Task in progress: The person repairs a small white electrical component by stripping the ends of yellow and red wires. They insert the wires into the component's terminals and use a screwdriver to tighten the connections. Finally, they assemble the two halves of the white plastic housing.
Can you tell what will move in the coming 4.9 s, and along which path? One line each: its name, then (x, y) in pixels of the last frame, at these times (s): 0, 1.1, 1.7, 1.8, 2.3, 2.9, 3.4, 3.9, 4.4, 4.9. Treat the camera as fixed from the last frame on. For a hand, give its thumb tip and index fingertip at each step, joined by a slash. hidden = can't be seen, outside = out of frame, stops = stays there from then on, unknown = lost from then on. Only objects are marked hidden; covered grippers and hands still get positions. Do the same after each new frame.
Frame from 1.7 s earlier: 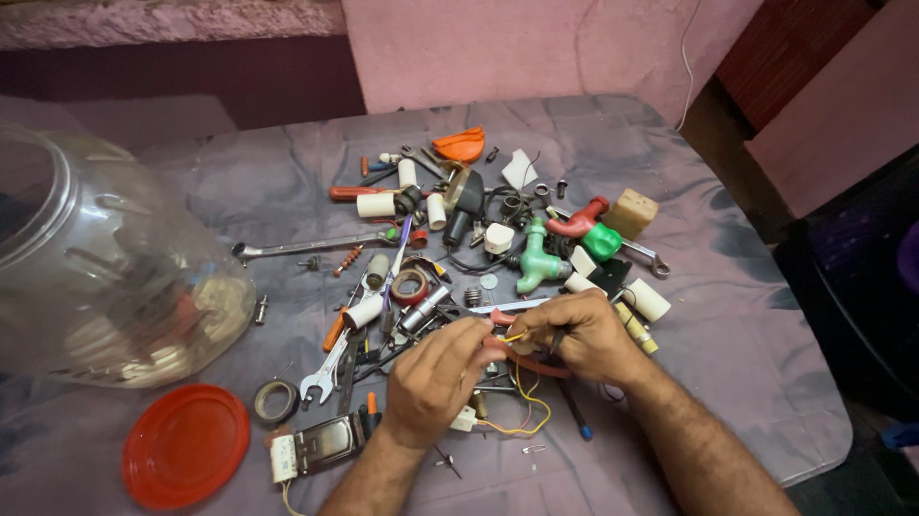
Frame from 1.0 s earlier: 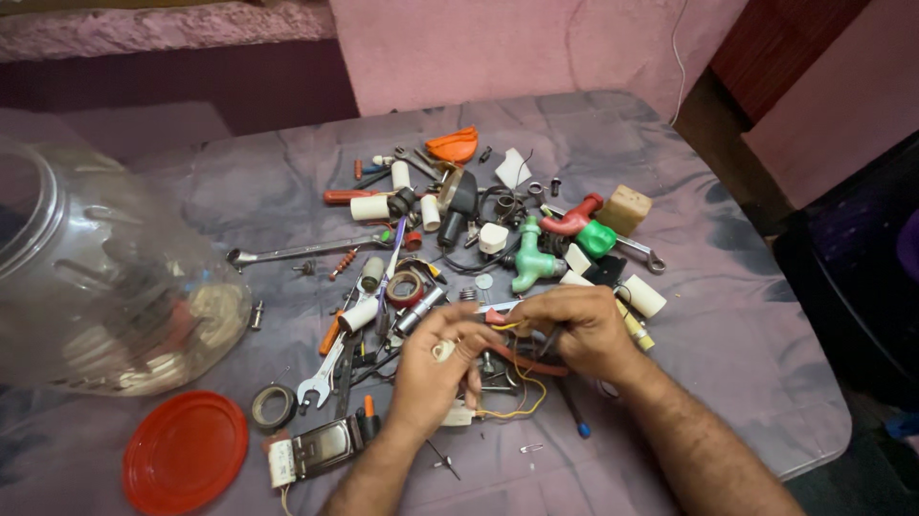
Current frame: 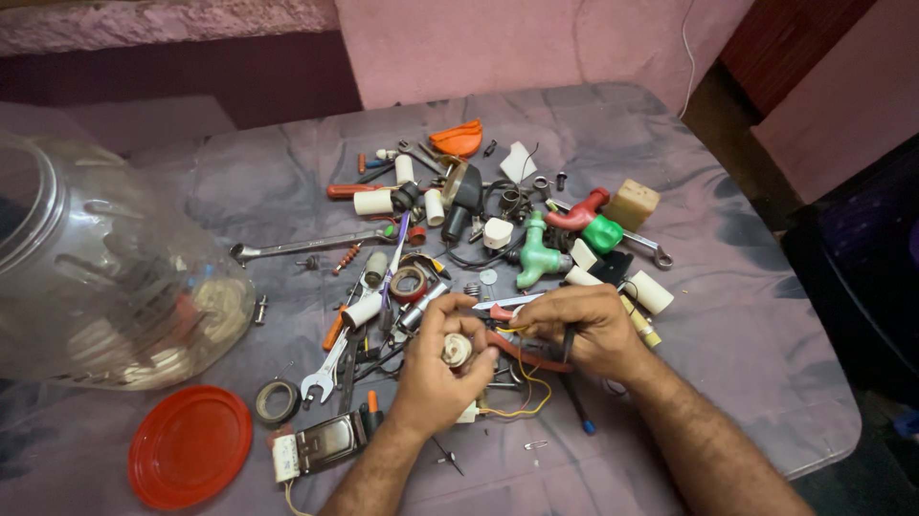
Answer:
round white terminal component: (457, 348) (473, 342) (475, 341) (475, 341) (480, 337) stops
small black screwdriver: (567, 345) (556, 373) (554, 371) (555, 370) (555, 367) (551, 361) (552, 356) (548, 355) (534, 367) (540, 358)
yellow and red wires: (534, 381) (535, 385) (535, 385) (535, 385) (537, 392) (537, 394) (535, 397) (536, 400) (535, 405) (535, 398)
left hand: (492, 353)/(474, 306) (505, 354)/(482, 325) (507, 356)/(483, 325) (508, 355)/(483, 325) (502, 352)/(488, 312) stops
right hand: (530, 329)/(521, 316) (520, 357)/(508, 336) (521, 356)/(508, 336) (521, 356)/(508, 336) (513, 349)/(509, 330) (516, 341)/(511, 319) (514, 339)/(512, 321) (510, 343)/(510, 325) stops

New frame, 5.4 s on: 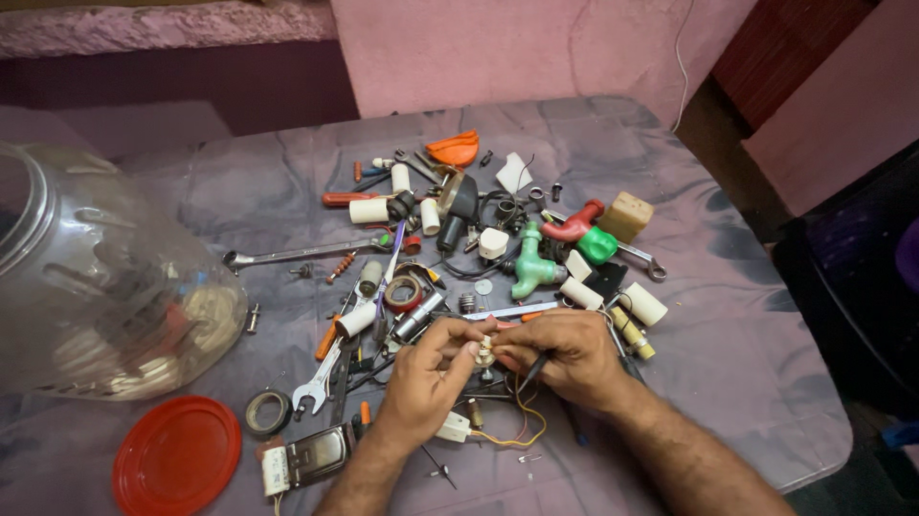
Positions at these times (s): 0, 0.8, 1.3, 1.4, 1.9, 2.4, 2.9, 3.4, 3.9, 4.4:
round white terminal component: (484, 351) (479, 346) (480, 344) (480, 343) (479, 342) (477, 347) (477, 350) (465, 337) (463, 336) (474, 342)
small black screwdriver: (531, 373) (526, 372) (529, 368) (530, 367) (531, 365) (530, 362) (534, 353) (555, 315) (543, 355) (532, 365)
yellow and red wires: (530, 411) (531, 413) (531, 414) (530, 412) (531, 410) (528, 412) (528, 412) (528, 395) (526, 393) (527, 401)
white plastic housing cap: hidden hidden hidden hidden hidden hidden hidden (516, 332) (496, 333) hidden
left hand: (474, 346)/(478, 337) (482, 358)/(466, 315) (490, 358)/(468, 319) (492, 359)/(464, 323) (494, 360)/(477, 320) (490, 359)/(485, 327) (494, 360)/(483, 333) (480, 348)/(466, 321) (483, 349)/(464, 319) (495, 360)/(471, 325)
right hand: (501, 358)/(500, 338) (500, 363)/(492, 333) (501, 357)/(502, 336) (501, 353)/(503, 336) (500, 351)/(502, 334) (501, 348)/(499, 335) (501, 344)/(497, 334) (528, 308)/(512, 297) (510, 336)/(507, 323) (497, 345)/(501, 330)

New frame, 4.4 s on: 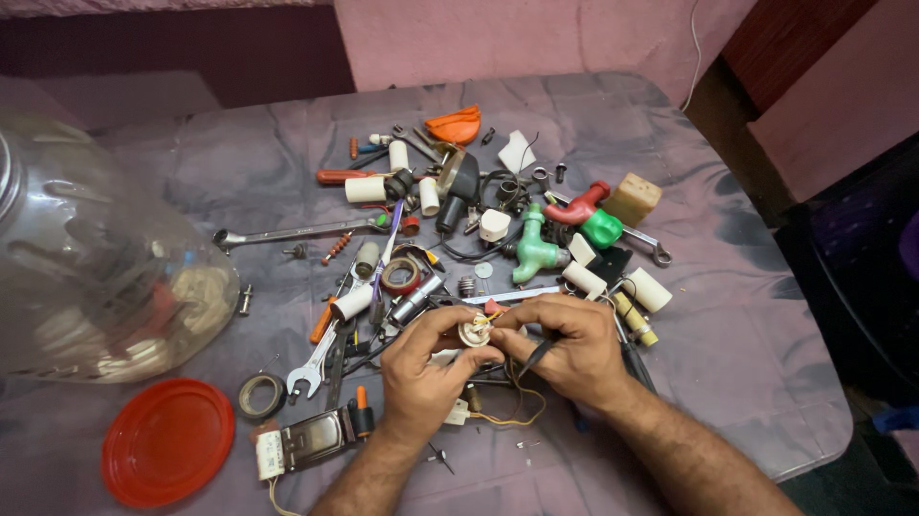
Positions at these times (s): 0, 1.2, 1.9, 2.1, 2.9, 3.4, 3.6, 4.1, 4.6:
round white terminal component: (475, 331) (470, 322) (468, 318) (468, 319) (492, 331) stops
small black screwdriver: (536, 355) (538, 367) (495, 462) (494, 468) (536, 383) (524, 390) (526, 386) (526, 383) (526, 376)
yellow and red wires: (530, 393) (529, 402) (513, 365) (513, 366) (521, 400) (516, 402) (517, 402) (520, 399) (521, 396)
left hand: (496, 349)/(473, 313) (468, 330)/(468, 309) (463, 325)/(462, 304) (465, 325)/(464, 304) (486, 346)/(481, 321) (491, 348)/(488, 319) stops
right hand: (500, 334)/(503, 319) (500, 352)/(504, 317) (508, 445)/(500, 436) (501, 446)/(501, 437) (505, 353)/(509, 334) (507, 353)/(509, 332) (507, 350)/(511, 330) (507, 358)/(503, 335) (505, 351)/(502, 323)

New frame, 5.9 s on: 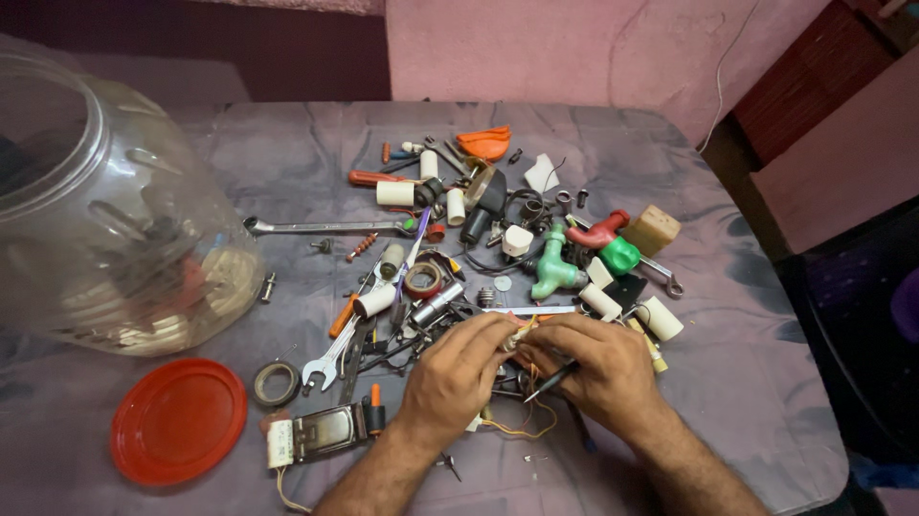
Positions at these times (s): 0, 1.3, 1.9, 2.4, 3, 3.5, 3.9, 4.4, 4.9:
small black screwdriver: (551, 381) (549, 383) (545, 387) (551, 390) (579, 372) (589, 366) (584, 367) (565, 378) (555, 385)
right hand: (524, 357)/(533, 333) (523, 356)/(530, 331) (524, 358)/(526, 329) (527, 363)/(533, 334) (543, 342)/(541, 327) (549, 342)/(545, 331) (544, 338)/(543, 323) (537, 347)/(532, 331) (530, 351)/(532, 332)

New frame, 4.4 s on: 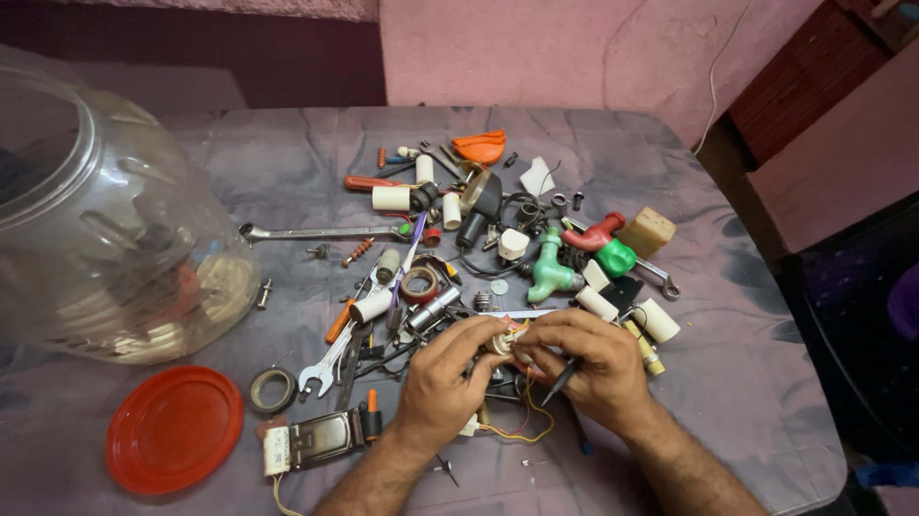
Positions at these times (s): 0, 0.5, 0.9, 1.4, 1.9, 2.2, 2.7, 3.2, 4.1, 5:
small black screwdriver: (560, 381) (550, 389) (544, 394) (545, 389) (548, 391) (547, 387) (539, 387) (533, 390) (571, 381) (544, 386)

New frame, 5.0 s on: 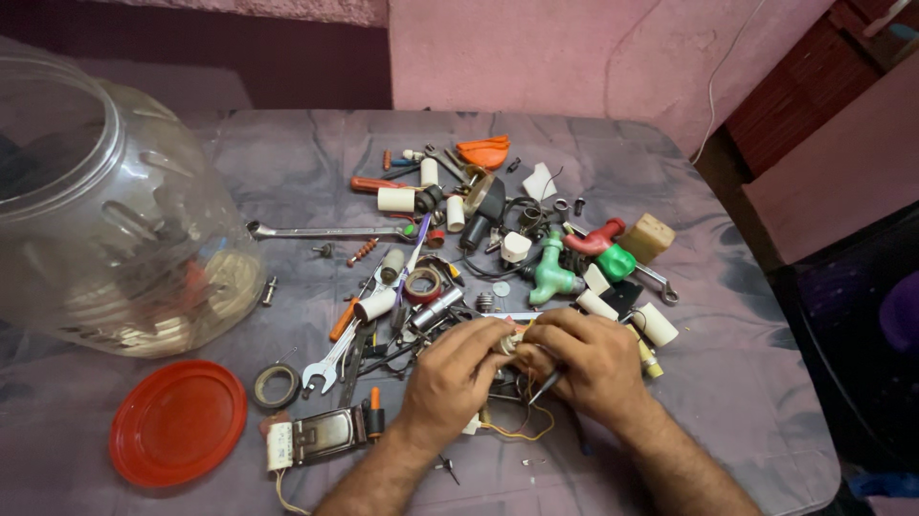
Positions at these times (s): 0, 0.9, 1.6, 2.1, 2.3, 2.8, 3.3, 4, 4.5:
small black screwdriver: (547, 384) (541, 389) (551, 330) (547, 334) (546, 334) (535, 331) stops
right hand: (520, 353)/(529, 332) (517, 356)/(524, 332) (561, 345)/(560, 320) (552, 346)/(549, 324) (553, 346)/(550, 325) (559, 354)/(541, 325) (550, 350)/(551, 334) (548, 351)/(547, 333) (543, 355)/(551, 340)

